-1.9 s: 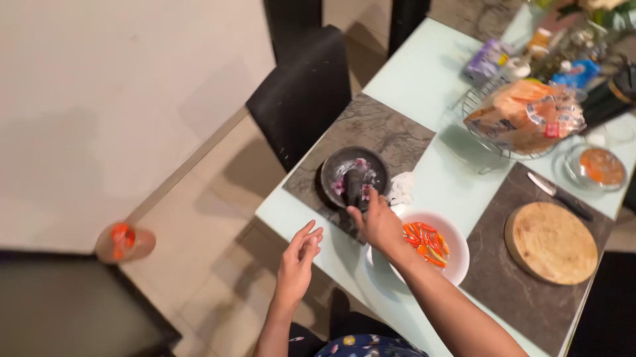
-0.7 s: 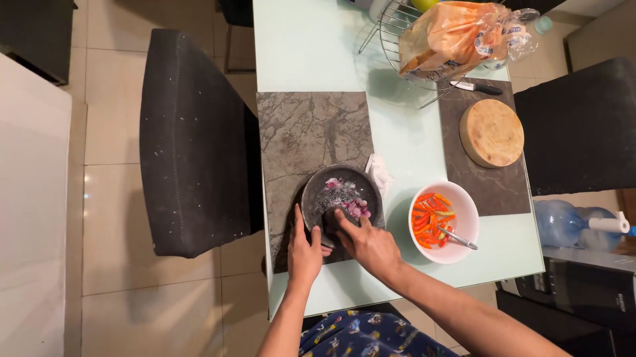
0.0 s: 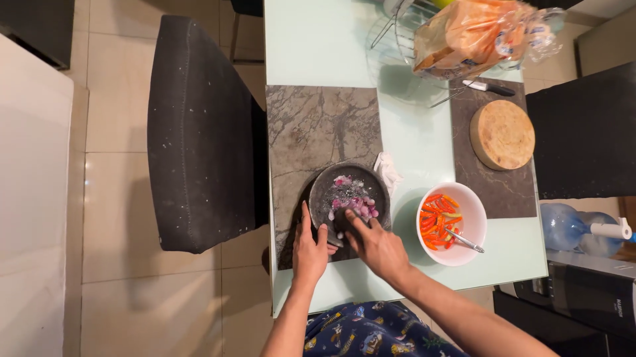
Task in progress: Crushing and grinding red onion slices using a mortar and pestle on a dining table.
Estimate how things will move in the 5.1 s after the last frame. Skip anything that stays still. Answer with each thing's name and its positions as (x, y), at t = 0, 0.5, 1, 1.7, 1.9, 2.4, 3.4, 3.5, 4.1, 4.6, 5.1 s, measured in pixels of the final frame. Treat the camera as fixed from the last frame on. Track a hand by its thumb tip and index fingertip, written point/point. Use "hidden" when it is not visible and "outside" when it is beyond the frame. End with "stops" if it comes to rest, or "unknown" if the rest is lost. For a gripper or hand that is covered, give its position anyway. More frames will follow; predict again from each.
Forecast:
dark stone pestle: (347, 222) (347, 216) (342, 232) (337, 212) (340, 218) (346, 209) (340, 216) (341, 212) (353, 199) (346, 214) (367, 219)
right hand: (349, 237)/(348, 211) (346, 223)/(348, 202) (346, 249)/(346, 224) (342, 219)/(346, 200) (339, 230)/(343, 206) (347, 217)/(354, 199) (341, 221)/(347, 197) (345, 221)/(351, 201) (352, 199)/(357, 185) (347, 220)/(354, 199) (368, 229)/(371, 209)

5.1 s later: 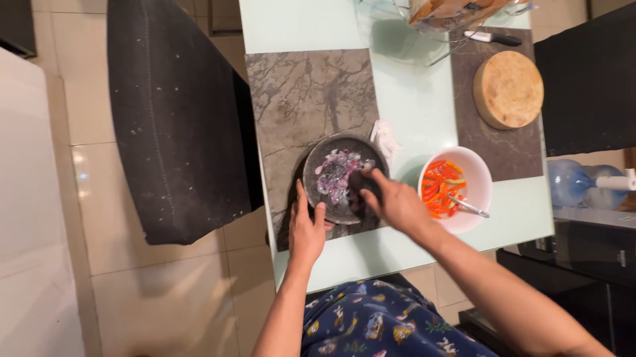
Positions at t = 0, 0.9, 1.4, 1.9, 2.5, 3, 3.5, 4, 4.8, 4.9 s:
dark stone pestle: (364, 185) (363, 186) (364, 185) (372, 182) (344, 188) (335, 175) (331, 177) (338, 172) hidden hidden
left hand: (321, 204)/(299, 181) (369, 275)/(377, 261) (377, 277)/(382, 275) (336, 203)/(328, 191) (314, 189)/(298, 172) (313, 183)/(300, 160) (314, 183)/(300, 161) (316, 183)/(302, 160) (403, 160)/(393, 135) (441, 144)/(429, 120)
right hand: (364, 196)/(367, 175) (362, 192)/(365, 172) (364, 190)/(367, 170) (371, 189)/(372, 169) (347, 193)/(349, 175) (334, 178)/(338, 161) (334, 181)/(339, 163) (342, 180)/(346, 159) (472, 175)/(474, 153) (519, 146)/(519, 130)

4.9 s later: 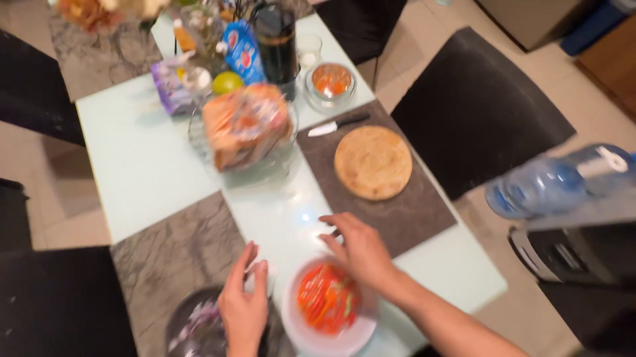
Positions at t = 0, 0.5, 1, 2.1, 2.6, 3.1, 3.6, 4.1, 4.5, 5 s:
left hand: (262, 264)/(249, 245) (353, 162)/(339, 154) (324, 97)/(301, 101) (342, 93)/(316, 99) (341, 90)/(317, 95) (342, 93)/(314, 99) (341, 92)/(310, 101) (338, 93)/(310, 104) (337, 93)/(311, 103) (360, 159)/(350, 163)
right hand: (322, 241)/(322, 223) (399, 139)/(398, 132) (352, 71)/(356, 68) (333, 58)/(333, 52) (320, 64)/(320, 61) (330, 59)/(331, 55) (326, 57)/(330, 48) (331, 53)/(333, 51) (342, 40)/(343, 39) (350, 106)/(352, 103)

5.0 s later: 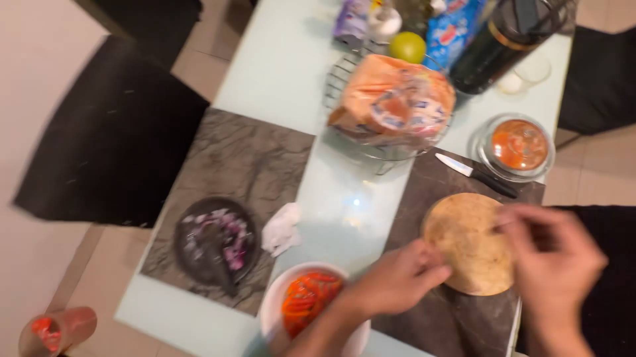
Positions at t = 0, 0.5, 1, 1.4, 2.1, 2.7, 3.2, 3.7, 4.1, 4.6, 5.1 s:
dark stone pestle: (218, 258) (218, 258) (204, 241) (209, 241) (191, 239) (196, 238) (181, 246) (198, 236) (200, 243) (184, 248) (208, 241)
left hand: (446, 272)/(433, 259) (171, 270)/(180, 271) (186, 241)/(184, 222) (176, 240)/(174, 218) (165, 234)/(171, 215) (163, 236)/(179, 219) (174, 235)/(184, 216) (175, 238)/(183, 218) (173, 235)/(175, 215) stops
right hand: (507, 216)/(512, 214) (216, 258)/(222, 252) (199, 254)/(210, 225) (198, 253)/(211, 230) (176, 241)/(191, 225) (187, 242)/(197, 225) (169, 254)/(181, 235) (191, 244)/(200, 224) (191, 251)/(200, 232) (173, 257)/(185, 237) (200, 244)/(211, 224)

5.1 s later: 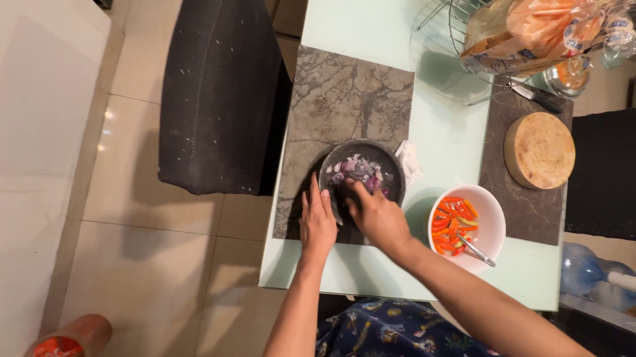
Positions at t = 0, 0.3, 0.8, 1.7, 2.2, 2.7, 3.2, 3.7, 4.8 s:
dark stone pestle: (351, 193) (353, 196) (379, 184) (380, 208) (371, 205) (368, 197) (362, 187) (356, 191) (364, 186)
left hand: (326, 190)/(313, 172) (324, 192)/(311, 173) (327, 194)/(315, 177) (330, 197)/(316, 180) (329, 194)/(315, 178) (328, 196)/(315, 180) (329, 197)/(314, 182) (328, 197)/(314, 182) (218, 232)/(172, 235)
right hand: (349, 197)/(352, 176) (352, 199)/(357, 177) (381, 189)/(382, 174) (380, 216)/(374, 199) (371, 220)/(369, 200) (371, 201)/(373, 187) (367, 183)/(369, 170) (358, 199)/(358, 183) (370, 194)/(378, 169)

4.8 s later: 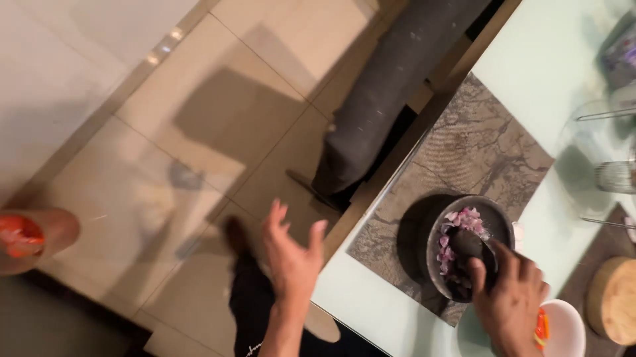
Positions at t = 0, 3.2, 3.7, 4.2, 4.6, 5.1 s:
dark stone pestle: (471, 252) (494, 176) stops
small pale onion piece: hidden (280, 238) (344, 319) (379, 334) (254, 258) (216, 221)
right hand: (477, 264)/(500, 246) (288, 258)/(373, 161) outside/(412, 179) outside/(451, 212) (324, 322)/(373, 183) (264, 256)/(320, 166)

